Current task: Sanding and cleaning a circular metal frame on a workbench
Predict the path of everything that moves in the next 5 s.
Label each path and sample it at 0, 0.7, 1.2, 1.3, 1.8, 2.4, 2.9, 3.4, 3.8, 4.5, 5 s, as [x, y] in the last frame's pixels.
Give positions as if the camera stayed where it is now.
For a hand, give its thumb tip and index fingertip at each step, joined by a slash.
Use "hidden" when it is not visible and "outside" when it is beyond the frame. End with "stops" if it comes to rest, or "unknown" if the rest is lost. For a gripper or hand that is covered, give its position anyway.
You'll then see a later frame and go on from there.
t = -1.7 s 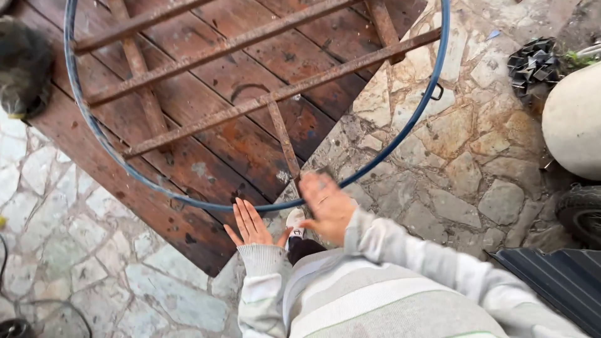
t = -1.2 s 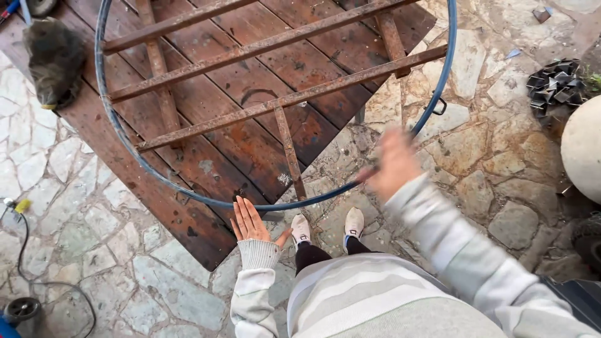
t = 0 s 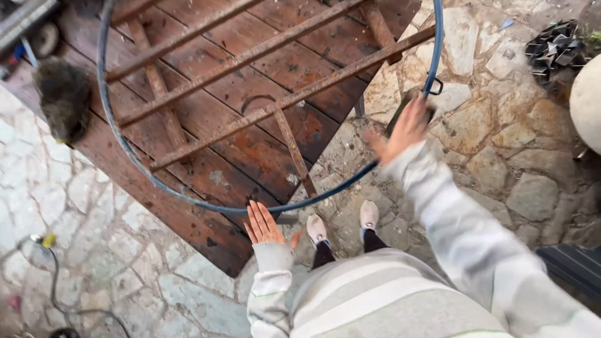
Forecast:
dark piece of sandpaper: [411, 113] [409, 122] [347, 176] [336, 184] [376, 151] hidden hidden [417, 100] [314, 185] [311, 207] [251, 216]
left hand: [300, 235]/[261, 204] [298, 234]/[261, 204] [302, 232]/[261, 206] [300, 234]/[260, 206] [292, 242]/[262, 205] [285, 244]/[264, 204] [286, 247]/[264, 205] [289, 249]/[268, 203] [292, 246]/[268, 202] [264, 261]/[230, 248] [268, 292]/[233, 290]
right hand: [352, 147]/[401, 109] [348, 182]/[379, 147] [325, 207]/[346, 157] [317, 208]/[339, 162] [330, 162]/[369, 141] [349, 148]/[377, 164] [339, 152]/[355, 173] [390, 105]/[424, 107] [311, 215]/[314, 178] [317, 257]/[292, 209] [262, 241]/[238, 212]

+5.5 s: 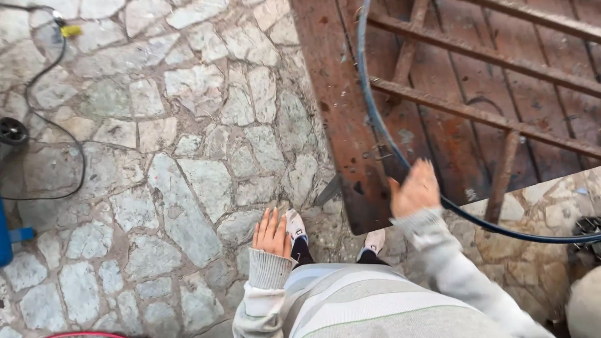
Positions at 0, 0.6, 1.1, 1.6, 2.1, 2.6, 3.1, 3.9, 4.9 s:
dark piece of sandpaper: [408, 165] [377, 130] [400, 149] [397, 149] [375, 127] [401, 145] [429, 190] [380, 129] [372, 102]
left hand: [291, 233]/[286, 215] [278, 228]/[269, 209] [288, 234]/[276, 215] [315, 239]/[303, 220] [335, 244]/[325, 223] [343, 246]/[334, 226] [348, 256]/[336, 238] [361, 251]/[349, 232] [339, 253]/[325, 235]
right hand: [389, 176]/[421, 158] [365, 187]/[375, 137] [379, 196]/[386, 150] [377, 193]/[382, 146] [365, 178]/[374, 132] [376, 193]/[384, 145] [407, 226]/[410, 175] [377, 180]/[381, 139] [354, 153]/[367, 108]

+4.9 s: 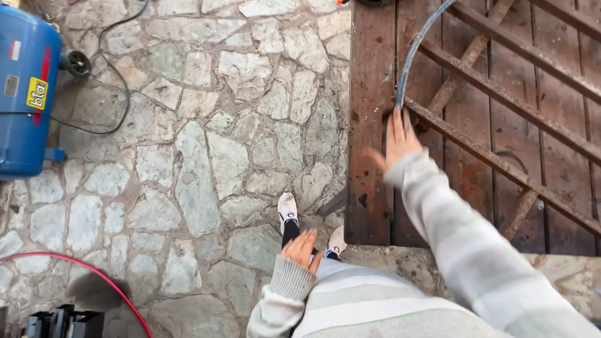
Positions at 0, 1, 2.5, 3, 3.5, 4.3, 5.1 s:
dark piece of sandpaper: [396, 118] [400, 152] [387, 156] [381, 142] [382, 158] [421, 194] [397, 137]
left hand: [322, 250]/[315, 230] [298, 209]/[296, 188] [305, 222]/[303, 202] [305, 224]/[304, 205] [311, 220]/[311, 199] [308, 222]/[305, 201] [314, 238]/[311, 218]
right hand: [365, 161]/[390, 123] [367, 184]/[390, 143] [365, 179]/[380, 152] [363, 174]/[381, 148] [349, 185]/[381, 152] [389, 222]/[417, 185] [367, 184]/[392, 146]

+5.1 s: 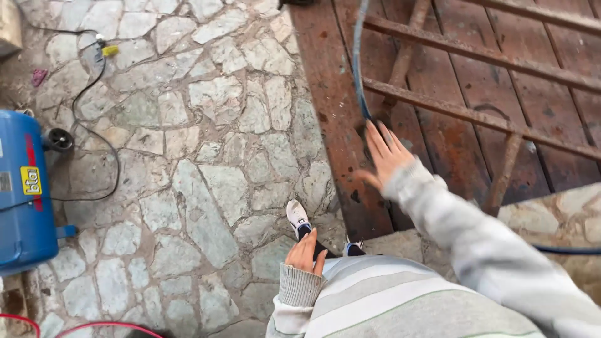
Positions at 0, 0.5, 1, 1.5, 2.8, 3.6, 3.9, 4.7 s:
dark piece of sandpaper: [373, 130] [392, 159] [377, 136] [367, 135] [368, 140] [381, 160] [446, 216] [399, 181]
left hand: [322, 251]/[314, 232] [309, 235]/[300, 215] [302, 225]/[296, 203] [306, 214]/[303, 192] [308, 226]/[306, 199] [322, 243]/[314, 209] [330, 243]/[321, 211] [356, 248]/[343, 223]
right hand: [358, 183]/[371, 139] [367, 198]/[379, 152] [357, 181]/[375, 138] [374, 136]/[379, 124] [382, 144]/[380, 132] [396, 165]/[389, 150] [455, 224]/[444, 211] [405, 182]/[398, 169]

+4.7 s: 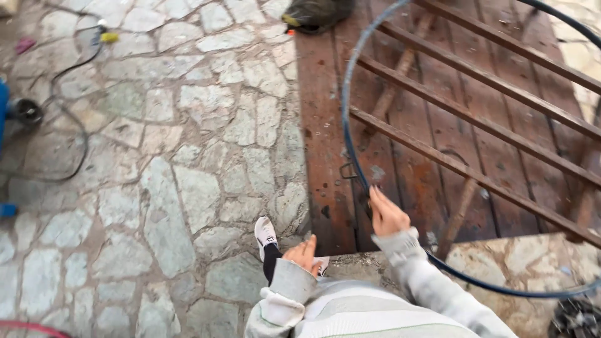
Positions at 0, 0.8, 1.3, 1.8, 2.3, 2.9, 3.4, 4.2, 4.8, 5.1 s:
dark piece of sandpaper: [370, 201] [343, 129] [347, 124] [348, 142] [350, 156] [347, 143] [371, 166] [367, 154] [398, 185] [368, 170]
left hand: [320, 263]/[312, 236] [266, 234]/[262, 211] [242, 230]/[241, 207] [230, 226]/[227, 205] [240, 184]/[244, 164] [237, 155]/[249, 138] [220, 141]/[234, 128] [241, 136]/[256, 124] [264, 143]/[280, 131] [272, 145]/[286, 132]
right hand: [375, 203]/[371, 189] [349, 140]/[350, 127] [349, 136]/[350, 125] [349, 146]/[350, 139] [353, 153]/[355, 144] [346, 141]/[355, 138] [346, 152]/[383, 168] [341, 138]/[378, 162] [349, 161]/[391, 177] [361, 166]/[368, 160]

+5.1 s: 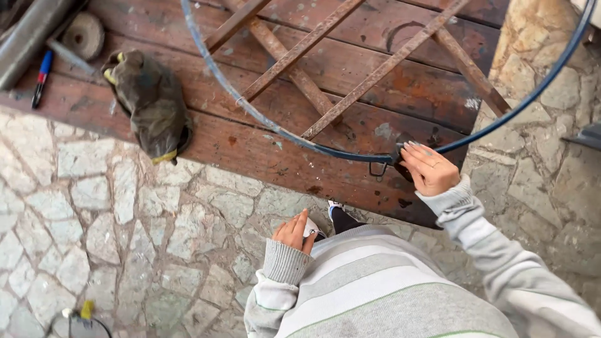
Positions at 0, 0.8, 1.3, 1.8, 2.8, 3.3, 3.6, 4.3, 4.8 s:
dark piece of sandpaper: [401, 158] [393, 151] [380, 160] [356, 158] [445, 143] [363, 164] [325, 157] [316, 153] [353, 167]
left hand: [316, 234]/[305, 212] [317, 232]/[305, 214] [322, 233]/[312, 213] [335, 229]/[328, 210] [340, 221]/[336, 203] [328, 228]/[320, 209] [303, 225]/[295, 206] [277, 218]/[274, 197] [273, 219]/[268, 198]
right hand: [392, 163]/[390, 152] [386, 161]/[381, 157] [381, 157]/[375, 154] [372, 158]/[364, 156] [448, 149]/[438, 142] [365, 162]/[361, 160] [328, 156]/[327, 152] [325, 153]/[328, 152] [337, 150]/[337, 144]

